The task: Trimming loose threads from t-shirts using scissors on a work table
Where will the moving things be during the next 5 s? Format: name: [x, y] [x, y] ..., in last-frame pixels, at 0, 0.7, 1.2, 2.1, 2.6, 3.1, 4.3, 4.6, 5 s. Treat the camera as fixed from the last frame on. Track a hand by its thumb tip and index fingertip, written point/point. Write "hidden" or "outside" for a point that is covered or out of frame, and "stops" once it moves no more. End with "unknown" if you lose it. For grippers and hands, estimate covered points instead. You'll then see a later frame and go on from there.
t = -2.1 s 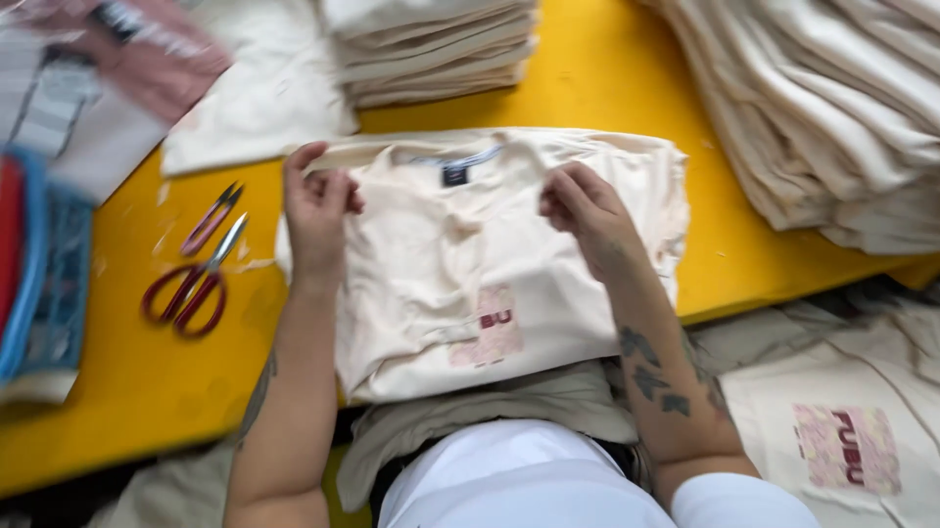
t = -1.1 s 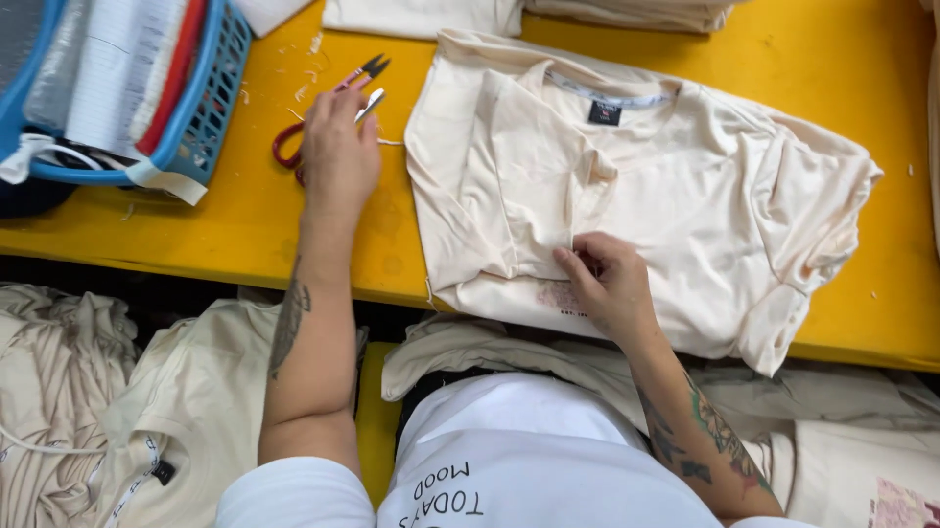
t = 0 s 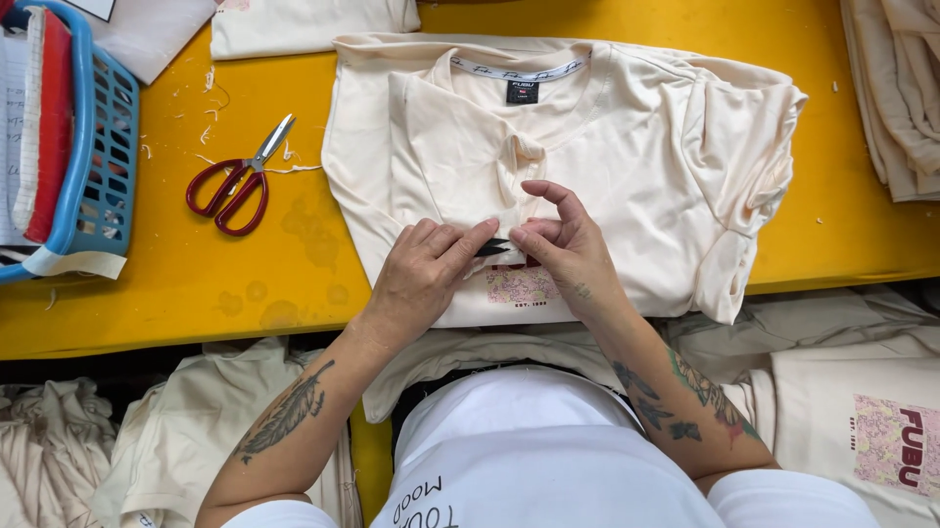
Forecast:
pink thread snips: [482, 249] [436, 231] [406, 219] [326, 229] [356, 259] [306, 182] [476, 264] [446, 249] [409, 230]
left hand: [485, 255]/[502, 220] [486, 251]/[485, 234] [447, 216]/[446, 208] [361, 216]/[366, 194] [377, 237]/[383, 212] [347, 179]/[347, 153] [488, 265]/[498, 253] [444, 243]/[448, 238] [440, 229]/[445, 220]
right hand: [510, 235]/[525, 188] [517, 239]/[530, 186] [481, 266]/[486, 279] [546, 144]/[525, 137] [601, 114]/[560, 108] [596, 119]/[549, 90] [610, 133]/[599, 99] [601, 135]/[594, 113] [599, 136]/[592, 117]

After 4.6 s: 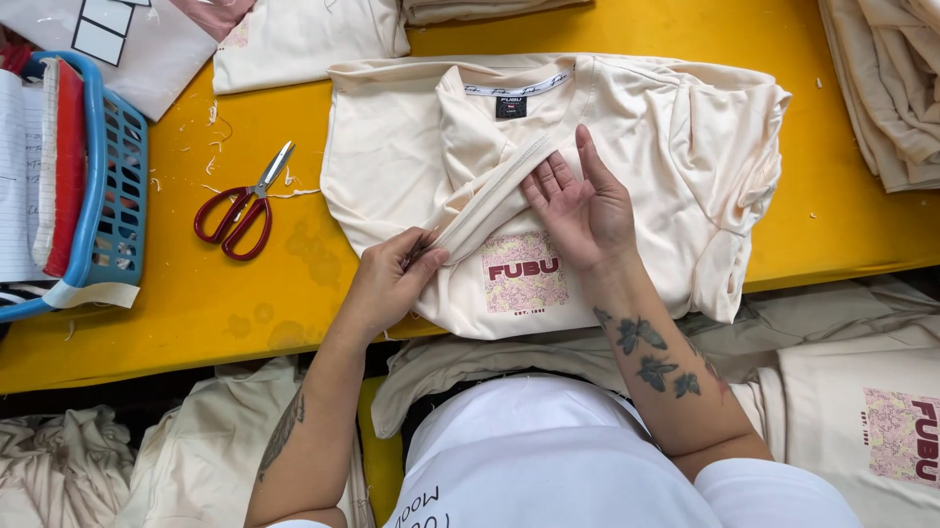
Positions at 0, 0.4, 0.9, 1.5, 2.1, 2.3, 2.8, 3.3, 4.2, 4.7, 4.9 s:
cream FUBU t-shirt: [543, 191] [543, 191] [528, 196] [533, 189] stops
pink thread snips: [444, 262] [407, 245] [170, 217] [401, 245] [617, 271] [616, 306] [646, 250] [654, 248] stops
left hand: [440, 256]/[443, 251] [435, 243]/[439, 234] [247, 193]/[236, 181] [513, 239]/[523, 218] [612, 272]/[631, 261] [627, 281]/[639, 278] [662, 263]/[667, 226] [666, 258]/[673, 231] [667, 263]/[676, 228] stops
right hand: [585, 144]/[579, 123] [583, 145]/[577, 126] [725, 180]/[743, 159] [747, 205]/[754, 197] [677, 248]/[666, 270] [677, 241]/[673, 244] [689, 243]/[703, 225] [685, 246]/[700, 230] [693, 242]/[713, 227] [687, 243]/[708, 226] [680, 245]/[701, 228]

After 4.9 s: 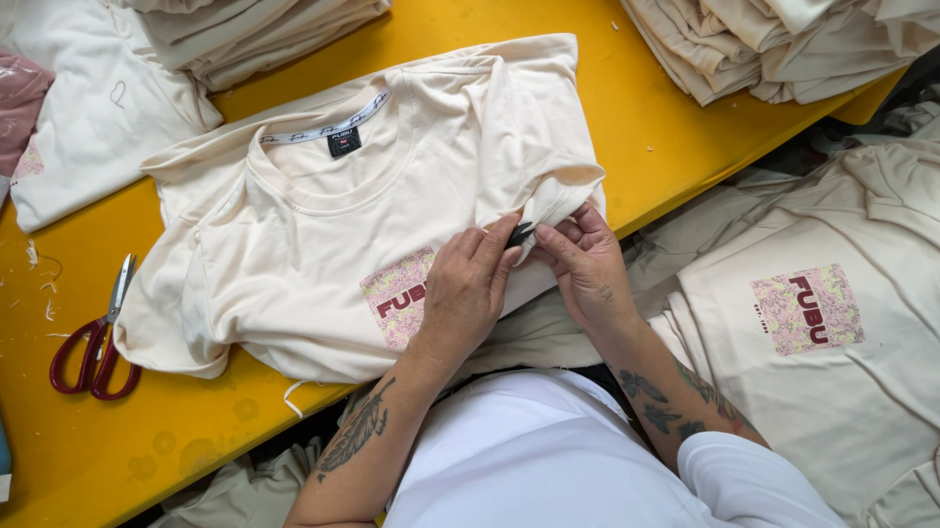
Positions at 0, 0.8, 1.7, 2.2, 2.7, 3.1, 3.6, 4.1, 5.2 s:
cream FUBU t-shirt: [382, 217] [378, 218] [396, 224] [410, 215] [412, 216] [412, 222] [415, 221] [411, 225] [411, 231]
pink thread snips: [515, 235] [484, 226] [52, 292] stops
left hand: [520, 249]/[519, 211] [492, 237]/[494, 205] [160, 222]/[133, 204] [234, 233]/[220, 223] [176, 194]/[174, 171] [180, 213]/[184, 196] [176, 167]/[175, 158] [176, 171]/[168, 175] [168, 169]/[160, 178]
right hand: [537, 225]/[550, 202] [544, 222]/[554, 199] [457, 115]/[461, 81] [445, 118]/[447, 100] [539, 77]/[543, 44] [541, 93]/[547, 75] [520, 74]/[525, 43] [525, 69]/[536, 66] [556, 57]/[574, 72]

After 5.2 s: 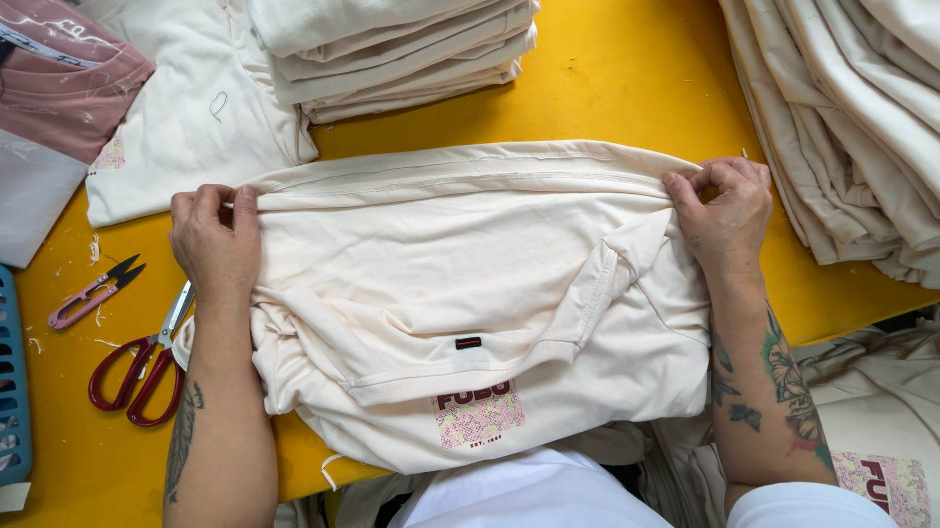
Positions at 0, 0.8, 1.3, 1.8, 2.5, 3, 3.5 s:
cream FUBU t-shirt: [473, 301] [475, 302] [476, 296] [483, 310] [525, 298] outside outside
left hand: [247, 193]/[236, 199] [243, 196]/[243, 193] [246, 194]/[243, 189] [281, 360]/[264, 338] [290, 355]/[285, 332] unknown
right hand: [678, 173]/[692, 194] [700, 155]/[704, 164] [708, 143]/[709, 153] [748, 262]/[759, 256] [732, 326]/[767, 340] unknown

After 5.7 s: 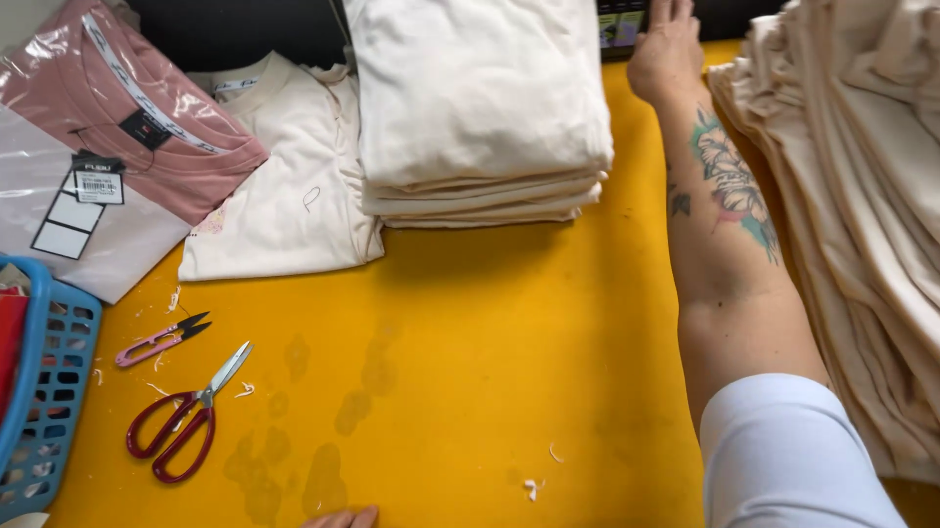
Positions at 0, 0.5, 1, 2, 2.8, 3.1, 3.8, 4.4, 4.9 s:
cream FUBU t-shirt: hidden hidden hidden outside outside [339, 499] [472, 346] [475, 323] [478, 272]
right hand: [639, 40]/outside [637, 33]/[642, 14] [807, 295]/[810, 217] outside outside outside [699, 371]/[693, 351] [705, 336]/[711, 335] [742, 253]/[732, 245]

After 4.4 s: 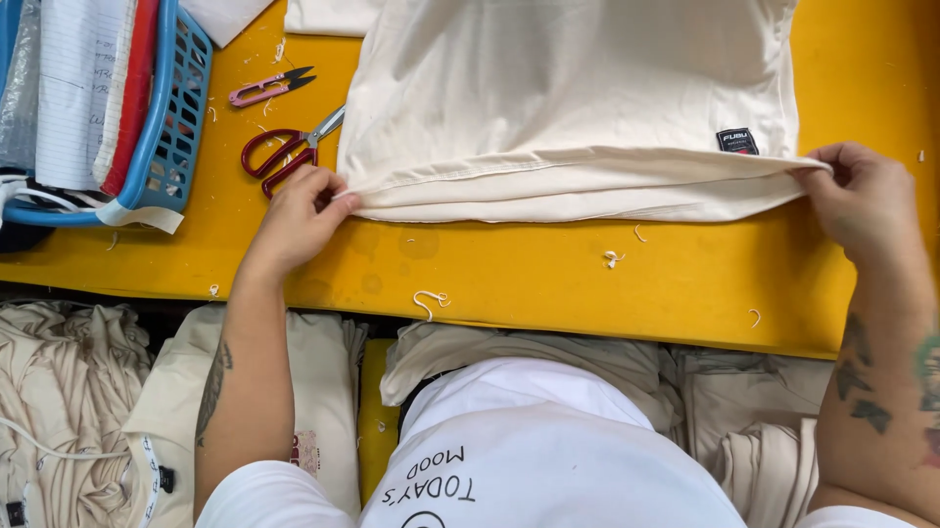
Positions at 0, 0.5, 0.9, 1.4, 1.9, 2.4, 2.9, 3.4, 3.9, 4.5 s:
red-handled scissors: [295, 150] [295, 150] [295, 150] [295, 150] [295, 150] [295, 150] [320, 148] [381, 194] [476, 189] [434, 212]
cream FUBU t-shirt: [573, 103] [581, 56] [577, 48] [572, 56] [570, 47] [556, 85] [563, 85] [560, 83] [548, 82] [544, 77]
left hand: [351, 195]/[343, 194] [334, 123]/[326, 106] [331, 123]/[331, 106] [328, 100]/[325, 68] [374, 140]/[375, 130] [320, 178]/[317, 164] [309, 184]/[292, 180] [359, 231]/[357, 211] [436, 223]/[437, 175] [420, 234]/[416, 206]
right hand: [800, 166]/[805, 170] [868, 87]/[859, 77] [886, 63]/[872, 56] [875, 50]/[854, 38] [853, 51]/[825, 41] [766, 94]/[742, 77] [682, 139]/[691, 128] [683, 138]/[690, 127] [606, 168]/[611, 145] [675, 101]/[663, 100]

